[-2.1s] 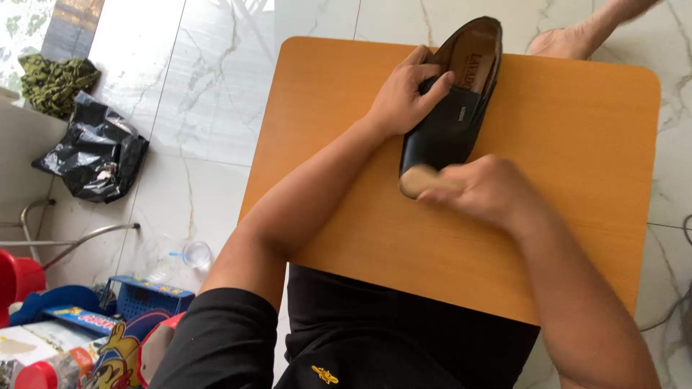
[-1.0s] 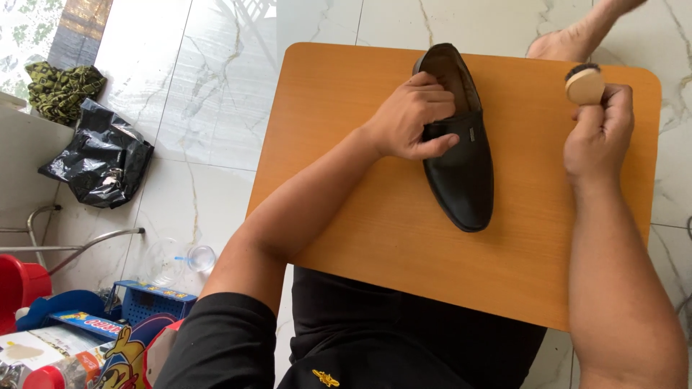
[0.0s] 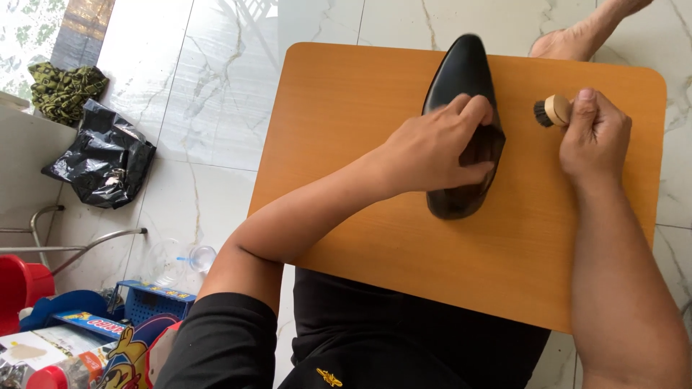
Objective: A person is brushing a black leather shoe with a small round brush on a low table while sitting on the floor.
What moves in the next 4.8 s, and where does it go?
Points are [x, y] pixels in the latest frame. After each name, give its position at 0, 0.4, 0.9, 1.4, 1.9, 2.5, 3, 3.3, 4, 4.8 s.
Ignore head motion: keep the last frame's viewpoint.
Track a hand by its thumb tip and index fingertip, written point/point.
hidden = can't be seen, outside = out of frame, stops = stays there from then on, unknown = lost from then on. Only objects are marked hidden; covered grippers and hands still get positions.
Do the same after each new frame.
black leather shoe: [463, 125] [455, 124] [472, 146] stops
small round wooden brush: [557, 110] [547, 113] [513, 127] [503, 149] [505, 150] [553, 99] [539, 103] [534, 112] [516, 124] [548, 98]
left hand: [483, 165]/[480, 119] [441, 126]/[458, 75] [451, 144]/[488, 101] [452, 144]/[487, 102] [453, 146]/[488, 104] [452, 146]/[487, 106] [455, 145]/[485, 104] [457, 145]/[488, 104] [449, 147]/[488, 105] [449, 145]/[489, 105]
right hand: [587, 92]/[570, 124] [572, 94]/[571, 124] [529, 107]/[538, 129] [517, 131]/[521, 144] [516, 132]/[527, 149] [576, 78]/[584, 107] [561, 86]/[573, 119] [547, 90]/[564, 118] [534, 106]/[546, 130] [574, 82]/[579, 113]

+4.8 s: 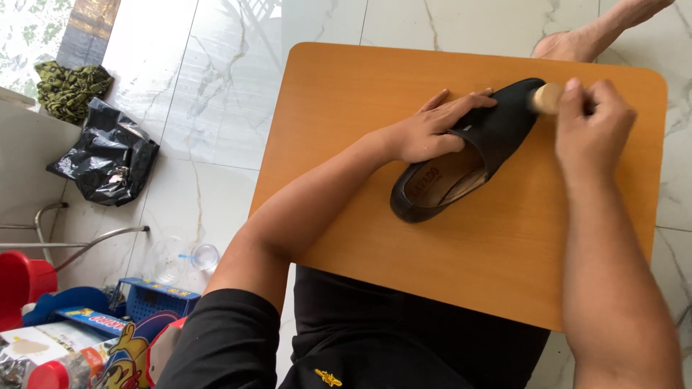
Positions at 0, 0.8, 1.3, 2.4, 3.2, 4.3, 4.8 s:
small round wooden brush: [548, 99] [499, 136] [543, 99] [520, 124] [503, 134] [521, 124] [520, 124]
right hand: [574, 84]/[579, 115] [515, 122]/[527, 141] [569, 84]/[569, 107] [537, 108]/[551, 132] [517, 121]/[528, 138] [537, 106]/[546, 129] [537, 107]/[545, 131]

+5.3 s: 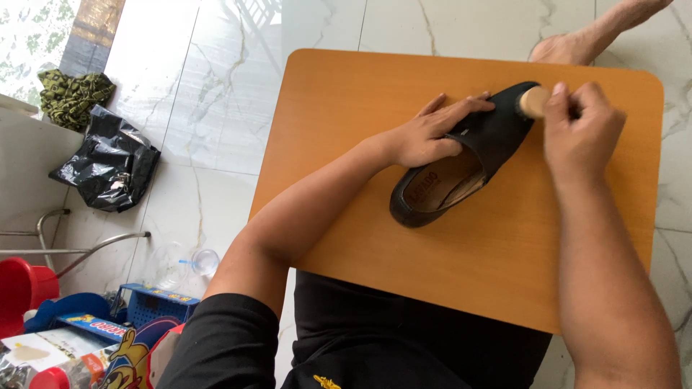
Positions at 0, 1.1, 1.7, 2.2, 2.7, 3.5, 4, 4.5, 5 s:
small round wooden brush: [535, 104] [529, 111] [539, 103] [525, 113] [518, 128] [533, 113] [541, 108] [501, 137] [532, 112]
right hand: [561, 88]/[564, 113] [555, 97]/[559, 122] [564, 90]/[571, 119] [547, 96]/[556, 117] [532, 111]/[545, 130] [553, 97]/[564, 121] [566, 92]/[571, 117] [516, 124]/[526, 143] [552, 91]/[561, 118]

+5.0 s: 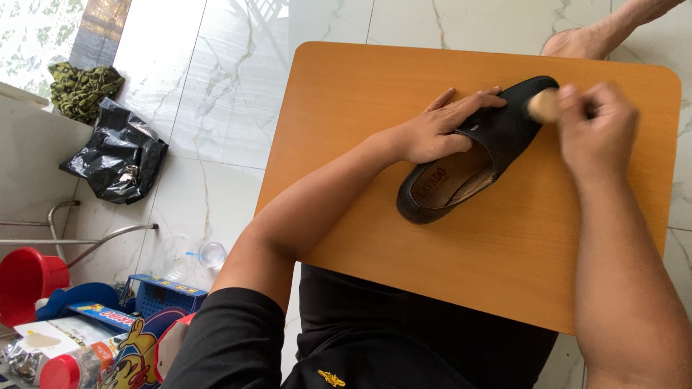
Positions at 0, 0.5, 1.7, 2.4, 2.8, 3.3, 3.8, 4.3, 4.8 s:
small round wooden brush: [545, 106] [535, 110] [534, 118] [535, 118] [545, 109] [540, 113] [542, 110] [537, 114] [525, 122]
right hand: [567, 84]/[576, 113] [560, 91]/[567, 120] [553, 101]/[560, 126] [555, 100]/[559, 127] [570, 92]/[568, 118] [563, 98]/[566, 123] [564, 92]/[569, 107] [559, 100]/[565, 118] [543, 105]/[554, 125]

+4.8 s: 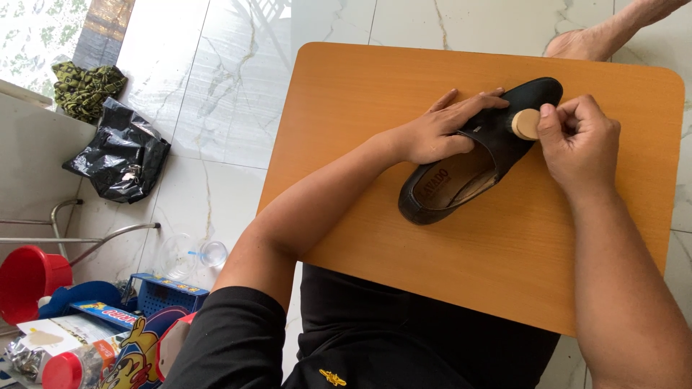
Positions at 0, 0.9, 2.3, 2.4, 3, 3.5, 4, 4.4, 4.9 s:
small round wooden brush: [528, 124] [561, 100] [550, 110] [550, 106] [557, 87] [534, 103] [519, 113] [529, 111] [563, 96]
left hand: [461, 147]/[500, 105] [464, 147]/[503, 107] [460, 149]/[501, 109] [460, 148]/[499, 109] [458, 148]/[499, 107] [458, 147]/[498, 119] [461, 145]/[495, 124] [459, 146]/[496, 121] [461, 147]/[497, 117]
right hand: [546, 107]/[557, 127] [586, 83]/[596, 108] [570, 91]/[586, 120] [577, 89]/[589, 119] [585, 68]/[589, 95] [556, 89]/[566, 115] [534, 102]/[547, 131] [546, 97]/[562, 122] [588, 85]/[592, 111]

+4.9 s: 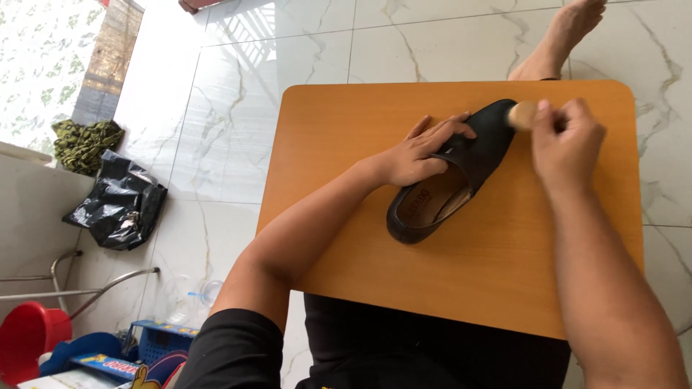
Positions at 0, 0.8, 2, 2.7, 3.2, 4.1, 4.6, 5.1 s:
small round wooden brush: [526, 116] [503, 144] [530, 127] [530, 124] [511, 139] [521, 134] [529, 121] [504, 140]
right hand: [546, 104]/[553, 127] [515, 130]/[534, 152] [549, 114]/[555, 123] [551, 108]/[552, 119] [527, 122]/[533, 128] [535, 110]/[539, 132] [547, 100]/[557, 123] [515, 120]/[526, 137]

